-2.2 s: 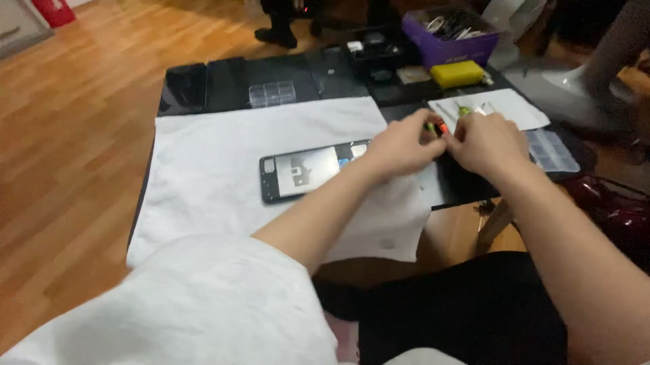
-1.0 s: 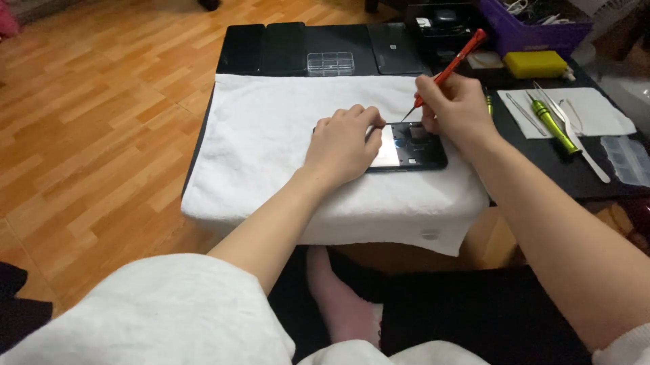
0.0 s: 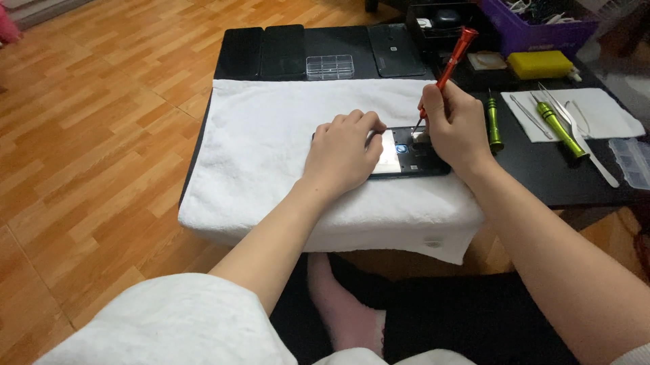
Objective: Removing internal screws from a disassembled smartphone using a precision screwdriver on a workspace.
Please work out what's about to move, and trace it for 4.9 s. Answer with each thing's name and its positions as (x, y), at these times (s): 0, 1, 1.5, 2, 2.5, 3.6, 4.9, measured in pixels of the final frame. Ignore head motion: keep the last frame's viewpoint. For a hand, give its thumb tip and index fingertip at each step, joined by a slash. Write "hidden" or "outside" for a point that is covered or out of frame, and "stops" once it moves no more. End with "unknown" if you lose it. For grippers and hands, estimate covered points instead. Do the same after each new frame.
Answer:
red precision screwdriver: (447, 74) (447, 73) (428, 70) (440, 71) (440, 69) (431, 68) (431, 68)
left hand: (377, 137)/(379, 134) (377, 138)/(380, 134) (377, 137)/(379, 134) (389, 124)/(381, 131) (397, 122)/(399, 119) stops
right hand: (426, 83)/(420, 110) (425, 81)/(423, 106) (410, 83)/(416, 100) (420, 94)/(466, 18) (411, 97)/(453, 24) (420, 97)/(439, 18) (409, 96)/(436, 26)

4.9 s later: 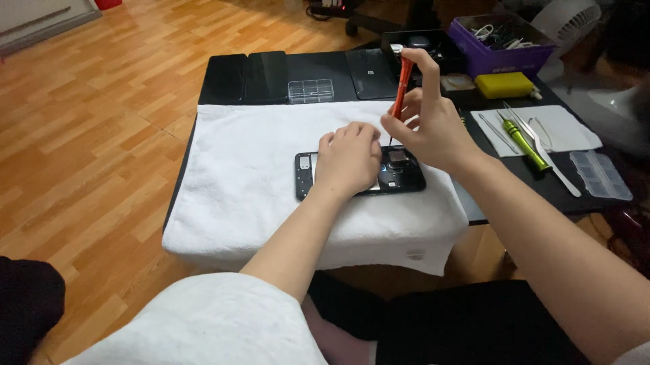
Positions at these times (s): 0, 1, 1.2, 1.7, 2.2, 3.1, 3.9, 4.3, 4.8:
right hand: (382, 119)/(402, 57) (382, 117)/(403, 56) (388, 119)/(402, 54) (384, 119)/(414, 58) (391, 116)/(415, 53) (384, 117)/(405, 51) (389, 119)/(412, 52) (387, 118)/(417, 54) (402, 121)/(410, 55)

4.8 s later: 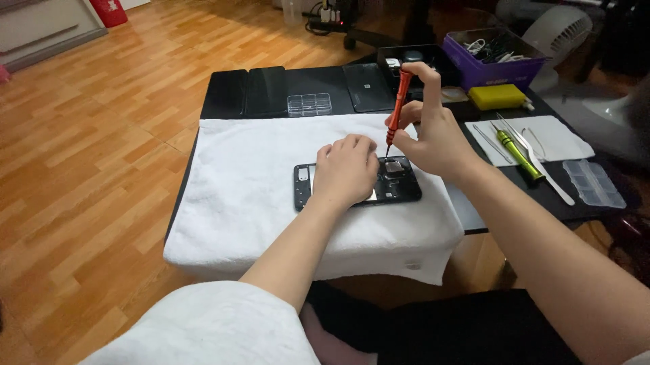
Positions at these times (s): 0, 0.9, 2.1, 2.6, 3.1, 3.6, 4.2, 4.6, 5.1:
right hand: (396, 134)/(401, 72) (384, 132)/(406, 72) (387, 129)/(416, 70) (391, 134)/(401, 75) (389, 132)/(405, 69) (380, 130)/(401, 71) (385, 129)/(407, 73) (385, 130)/(409, 74) (382, 134)/(402, 75)

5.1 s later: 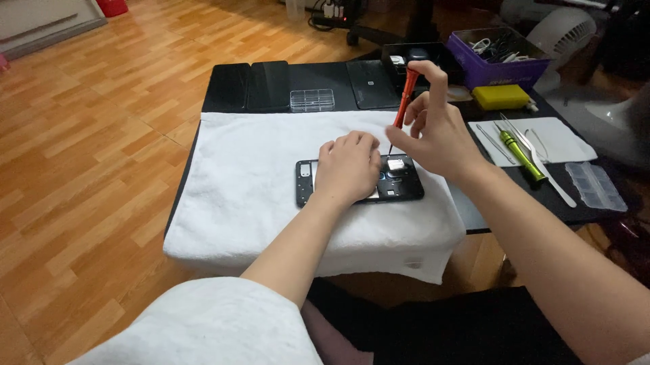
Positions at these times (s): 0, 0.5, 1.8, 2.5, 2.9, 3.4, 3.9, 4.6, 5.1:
red precision screwdriver: (403, 105) (401, 106) (448, 104) (453, 132) (445, 137) (444, 139) (444, 139) (455, 136) (452, 135)
left hand: (374, 151)/(375, 147) (374, 150)/(376, 147) (387, 159)/(387, 158) (377, 158)/(390, 156) (376, 155)/(387, 156) (380, 157)/(387, 148) (377, 161)/(389, 152) (287, 94)/(300, 91) (282, 103)/(295, 104)
right hand: (386, 130)/(409, 70) (399, 130)/(406, 70) (434, 123)/(470, 64) (426, 147)/(492, 98) (423, 149)/(486, 104) (424, 150)/(482, 105) (427, 149)/(486, 106) (436, 144)/(489, 108) (433, 143)/(486, 106)

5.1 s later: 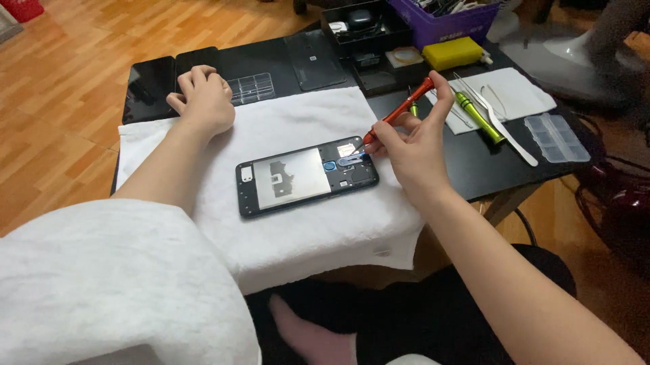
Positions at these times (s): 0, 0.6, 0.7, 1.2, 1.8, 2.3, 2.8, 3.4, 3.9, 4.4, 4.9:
red precision screwdriver: (395, 113) (401, 112) (409, 109) (382, 89) (356, 90) (351, 87) (355, 90) (355, 91) (358, 89) (360, 92) (353, 89)
left hand: (213, 100)/(230, 97) (219, 78)/(230, 79) (247, 84)/(263, 84) (327, 138)/(332, 134) stops
right hand: (375, 125)/(427, 74) (379, 124)/(432, 77) (384, 124)/(451, 75) (361, 105)/(391, 42) (350, 116)/(354, 42) (330, 118)/(347, 38) (344, 110)/(353, 43) (342, 115)/(351, 44) (347, 111)/(357, 44) (338, 115)/(361, 47) (353, 111)/(347, 44)

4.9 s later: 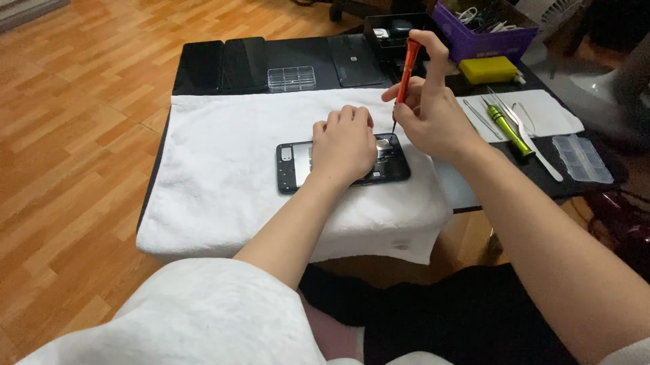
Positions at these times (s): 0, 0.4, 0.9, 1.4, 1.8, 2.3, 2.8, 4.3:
right hand: (400, 103)/(407, 40) (395, 106)/(421, 40) (393, 104)/(424, 40) (387, 109)/(423, 35) (407, 108)/(418, 34) (391, 106)/(418, 38) (386, 112)/(421, 39) (396, 111)/(417, 33)

